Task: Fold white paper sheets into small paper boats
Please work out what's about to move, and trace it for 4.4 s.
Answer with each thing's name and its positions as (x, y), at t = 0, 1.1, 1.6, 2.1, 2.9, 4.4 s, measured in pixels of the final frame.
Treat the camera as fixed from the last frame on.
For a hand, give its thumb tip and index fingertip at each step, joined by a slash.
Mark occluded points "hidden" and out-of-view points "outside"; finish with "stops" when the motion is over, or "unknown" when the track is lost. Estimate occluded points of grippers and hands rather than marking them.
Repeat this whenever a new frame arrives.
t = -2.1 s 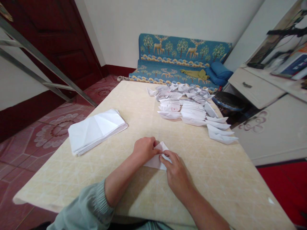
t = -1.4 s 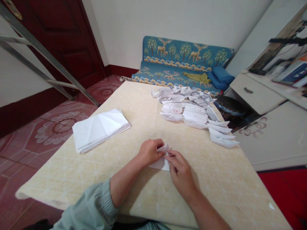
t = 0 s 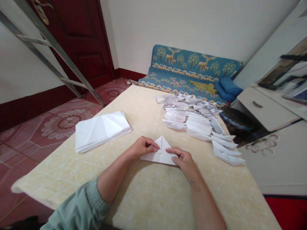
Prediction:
white paper being folded into a boat: (161, 153) (164, 147) (164, 147) (164, 147) (164, 148) (164, 149)
left hand: (158, 151)/(160, 149) (154, 156)/(161, 143) (156, 156)/(162, 143) (159, 153)/(162, 143) (156, 152)/(161, 145) (159, 146)/(159, 146)
right hand: (171, 158)/(166, 151) (172, 158)/(170, 144) (172, 156)/(170, 144) (172, 156)/(169, 145) (169, 157)/(167, 146) (169, 149)/(170, 149)

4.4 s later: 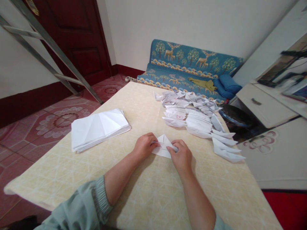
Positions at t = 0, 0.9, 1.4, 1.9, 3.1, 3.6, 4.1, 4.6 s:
white paper being folded into a boat: (164, 147) (163, 147) (164, 146) (169, 152) (171, 157) (172, 146) (170, 134) (179, 133)
left hand: (159, 144)/(159, 144) (154, 142)/(154, 142) (153, 140)/(152, 139) (162, 156)/(158, 155) (169, 163)/(169, 161) (170, 160)/(165, 159) (170, 151)/(167, 151) (169, 153)/(166, 153)
right hand: (169, 147)/(170, 147) (172, 147)/(173, 146) (172, 148)/(174, 147) (180, 143)/(180, 143) (184, 142)/(182, 145) (182, 142)/(180, 141) (170, 146)/(169, 141) (182, 142)/(180, 142)

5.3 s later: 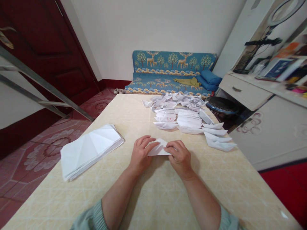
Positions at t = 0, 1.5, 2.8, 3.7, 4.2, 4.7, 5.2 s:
left hand: (151, 151)/(159, 143) (149, 149)/(150, 149) (150, 150)/(149, 149) (150, 151)/(146, 147) (150, 148)/(147, 142) (148, 143)/(141, 136) (153, 149)/(155, 147)
right hand: (171, 152)/(163, 151) (169, 150)/(168, 151) (167, 153)/(169, 154) stops

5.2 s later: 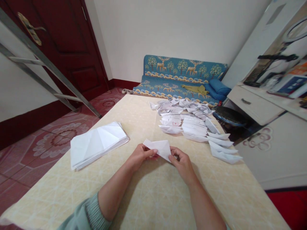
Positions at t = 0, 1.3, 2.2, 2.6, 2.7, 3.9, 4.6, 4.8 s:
white paper being folded into a boat: (161, 149) (162, 154) (166, 160) (165, 158) (164, 161) (166, 154) stops
left hand: (157, 151)/(159, 149) (162, 156)/(165, 160) (167, 162)/(168, 167) (165, 158)/(166, 161) (165, 158)/(167, 161) (161, 152)/(159, 150) (159, 150)/(157, 150) (159, 150)/(157, 150)
right hand: (169, 155)/(172, 158) (173, 156)/(168, 160) (165, 159)/(166, 159) (171, 153)/(165, 154) (175, 150)/(167, 152) (171, 153)/(173, 150) (174, 152)/(177, 149) (174, 151)/(177, 149)

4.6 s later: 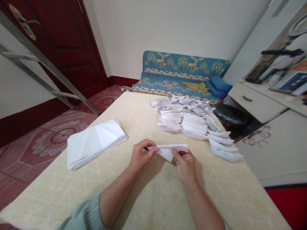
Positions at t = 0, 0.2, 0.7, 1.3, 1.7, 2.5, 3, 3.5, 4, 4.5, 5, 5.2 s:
white paper being folded into a boat: (167, 151) (167, 152) (165, 153) (162, 153) (162, 154) (162, 153) (163, 154) (163, 155) (159, 159) (163, 157) stops
left hand: (158, 149)/(156, 148) (158, 149)/(156, 149) (159, 150)/(161, 150) (161, 153)/(161, 152) (161, 153)/(161, 154) (159, 151)/(157, 149) (157, 148)/(157, 147) (159, 151)/(160, 152) (160, 157)/(162, 157) (153, 152)/(155, 153) (159, 154)/(158, 155) (154, 150)/(153, 152)
right hand: (173, 150)/(176, 147) (174, 150)/(176, 148) (169, 152)/(172, 151) (167, 154)/(163, 149) (166, 153)/(164, 152) (170, 153)/(169, 154) (171, 152)/(170, 154) (170, 154)/(168, 156) (167, 156)/(164, 158) (173, 154)/(171, 156) (170, 156)/(169, 157) (174, 155)/(172, 155)

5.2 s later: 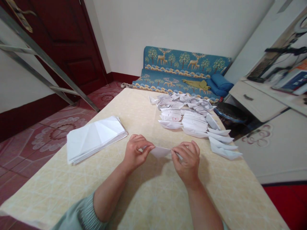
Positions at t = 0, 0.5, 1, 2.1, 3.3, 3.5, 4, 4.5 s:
white paper being folded into a boat: (161, 152) (160, 155) (164, 137) (159, 151) stops
left hand: (154, 146)/(154, 148) (147, 139)/(150, 144) (160, 147)/(158, 134) (161, 146)/(157, 132) (163, 149)/(161, 135) (163, 148)/(160, 135) (160, 145)/(157, 133) (161, 146)/(158, 134)
right hand: (174, 151)/(172, 152) (177, 150)/(176, 154) (175, 149)/(175, 149) (161, 155)/(162, 151) (164, 156)/(160, 154) stops

